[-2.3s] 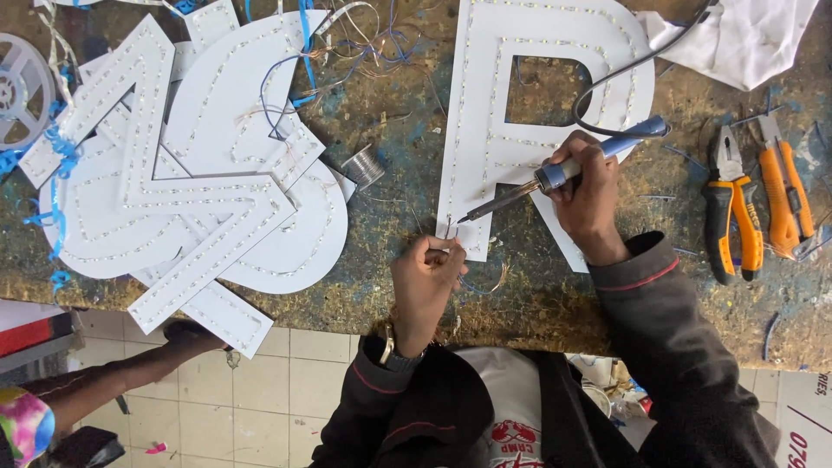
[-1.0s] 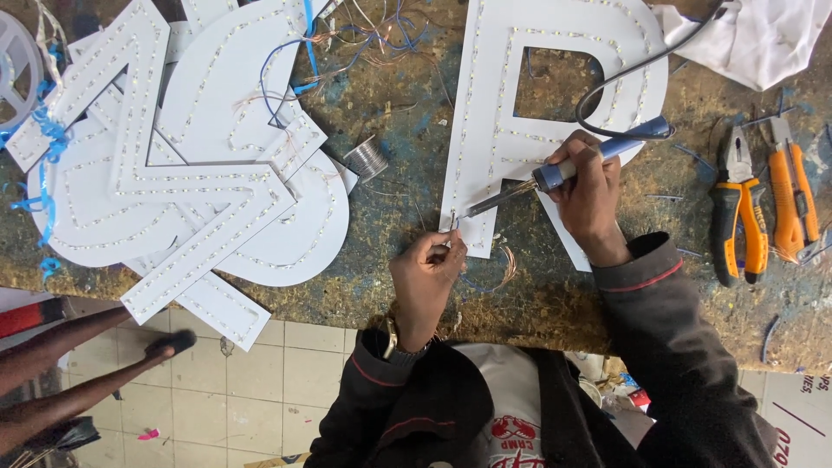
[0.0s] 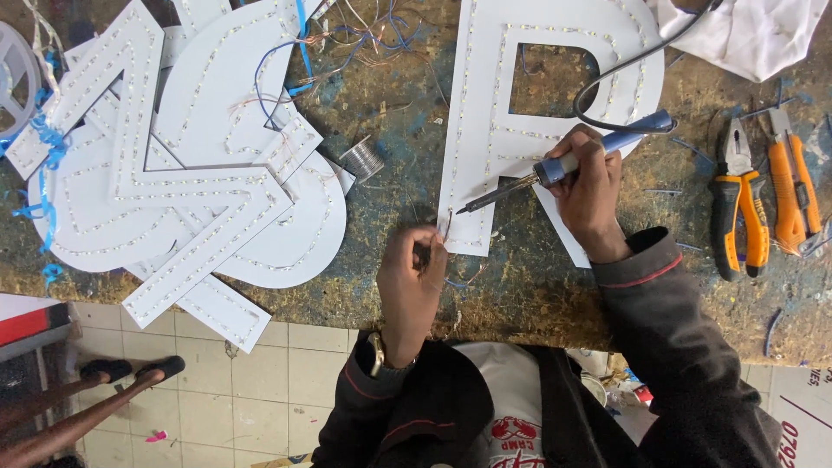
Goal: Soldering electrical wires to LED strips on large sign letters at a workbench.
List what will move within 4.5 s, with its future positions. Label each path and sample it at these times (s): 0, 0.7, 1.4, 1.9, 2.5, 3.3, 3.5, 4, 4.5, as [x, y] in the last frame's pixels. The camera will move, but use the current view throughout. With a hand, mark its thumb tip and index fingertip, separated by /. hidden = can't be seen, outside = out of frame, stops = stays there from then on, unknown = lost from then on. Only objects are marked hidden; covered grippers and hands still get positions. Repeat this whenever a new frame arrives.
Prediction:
left hand: [438, 244]/[436, 235] [442, 241]/[441, 248] [445, 228]/[445, 232] stops
right hand: [576, 141]/[558, 162] [561, 143]/[540, 163] [554, 144]/[532, 164] [555, 143]/[535, 164] [553, 144]/[531, 166] [554, 144]/[530, 163] [553, 143]/[530, 163] [555, 141]/[530, 164] [561, 141]/[533, 163]

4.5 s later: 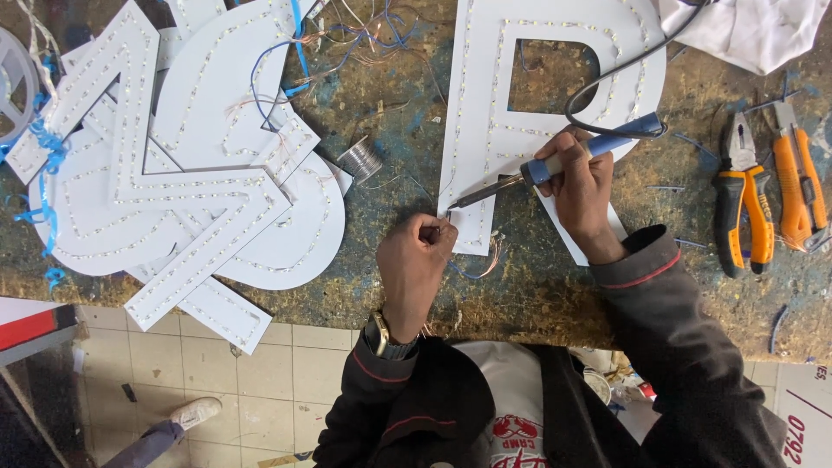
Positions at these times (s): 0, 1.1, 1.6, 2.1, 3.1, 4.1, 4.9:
blue-handled soldering iron: [546, 168] [585, 152] [696, 122] [759, 113] [565, 136] [552, 123] [581, 119]
white LED letter R: [542, 127] [542, 127] [542, 127] [544, 164] outside outside outside
thin blue and copper lead wire: [460, 270] [456, 276] [452, 289] [449, 303] [630, 180] outside outside
left hand: [446, 223]/[445, 235] [434, 224]/[433, 227] [493, 241]/[436, 213] [423, 257]/[430, 234] [542, 55]/outside outside [252, 249]/[203, 214]
right hand: [561, 137]/[534, 160] [624, 114]/[577, 113] [766, 99]/[733, 102] [824, 93]/[799, 66] [589, 116]/[557, 92] [575, 100]/[547, 101] [618, 97]/[579, 104]

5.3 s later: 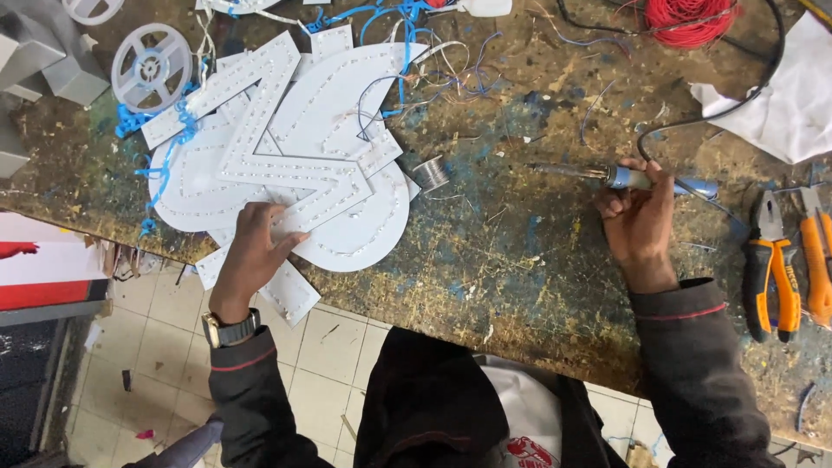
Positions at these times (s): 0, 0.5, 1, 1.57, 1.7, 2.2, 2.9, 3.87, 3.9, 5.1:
blue-handled soldering iron: [624, 177] [638, 177] [819, 176] [783, 178] [781, 182] outside [783, 188] [766, 186] [763, 186] [762, 166]
white LED letter M: [238, 166] [211, 79] [485, 165] [575, 194] [575, 201] [612, 208] [558, 172] [557, 179] [558, 180] [581, 244]
left hand: [303, 236]/[287, 210] [203, 166]/[199, 129] [619, 224]/[591, 194] [690, 255]/[684, 222] [697, 267]/[675, 232] [738, 274]/[743, 243] [685, 256]/[691, 190] [679, 246]/[673, 209] [681, 243]/[679, 214] [516, 211]/[480, 183]
right hand: [656, 164]/[624, 167] [675, 162]/[640, 163] outside [824, 170]/[804, 112] [822, 171]/[796, 113] outside [831, 171]/[790, 111] [824, 175]/[801, 180] [820, 173]/[799, 179] [813, 145]/[780, 153]

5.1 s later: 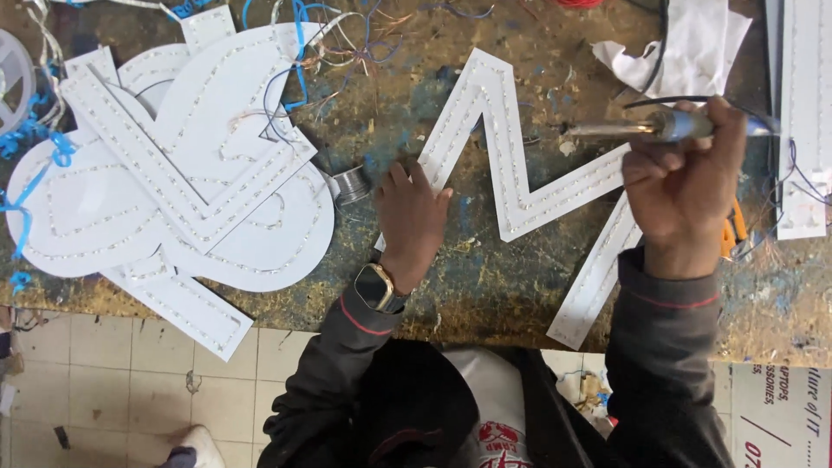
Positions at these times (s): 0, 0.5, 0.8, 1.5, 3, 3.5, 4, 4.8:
blue-handled soldering iron: [671, 125] [613, 113] [520, 134] [466, 153] [440, 182] [511, 155] [497, 161] [477, 168]
white LED letter M: [516, 217] [520, 211] [519, 215] [542, 205] [542, 205] [527, 214] [511, 209] [514, 207]
thin blue and copper lead wire: hidden [425, 141] [373, 219] [409, 193] [423, 223] hidden hidden [388, 227]
left hand: [449, 191]/[409, 165] [408, 177]/[411, 168] [382, 254]/[379, 232] [413, 199]/[407, 193] [415, 223]/[409, 225] [411, 240]/[398, 232] [390, 230]/[400, 230] [393, 220]/[389, 226]
right hand: [713, 100]/[686, 111] [646, 96]/[632, 104] [552, 114]/[528, 120] [459, 182]/[462, 167] [438, 213]/[440, 198] [540, 146]/[514, 139] unknown

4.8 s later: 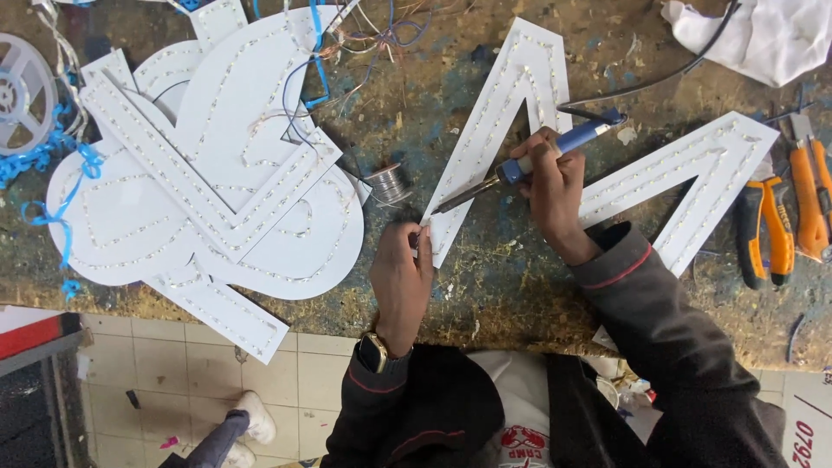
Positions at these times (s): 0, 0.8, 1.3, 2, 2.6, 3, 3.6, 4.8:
blue-handled soldering iron: [517, 169] [516, 172] [512, 192] [517, 179] stops
right hand: [534, 139]/[513, 161] [530, 142]/[513, 162] [518, 165]/[509, 181] [534, 147]/[513, 171] stops

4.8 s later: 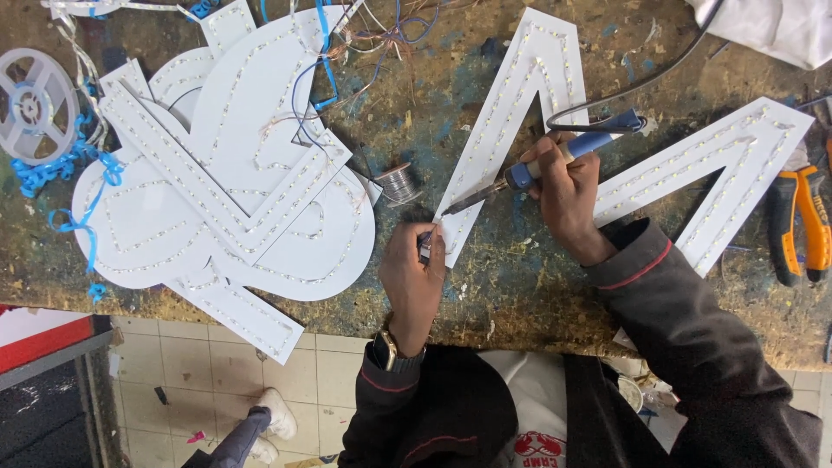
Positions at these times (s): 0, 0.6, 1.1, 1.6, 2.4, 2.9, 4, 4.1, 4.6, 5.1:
thin blue and copper lead wire: [425, 242] [427, 242] [429, 242] [427, 240] [427, 243] [429, 244] [424, 245] [426, 240] [408, 246] [419, 249]
left hand: [436, 230]/[436, 231] [436, 229]/[436, 229] [437, 230]/[435, 230] [436, 229]/[432, 229] [437, 230]/[435, 230] [439, 230]/[436, 231] [434, 236]/[429, 232] [438, 240]/[430, 231] [415, 245]/[417, 228] [427, 244]/[428, 236]

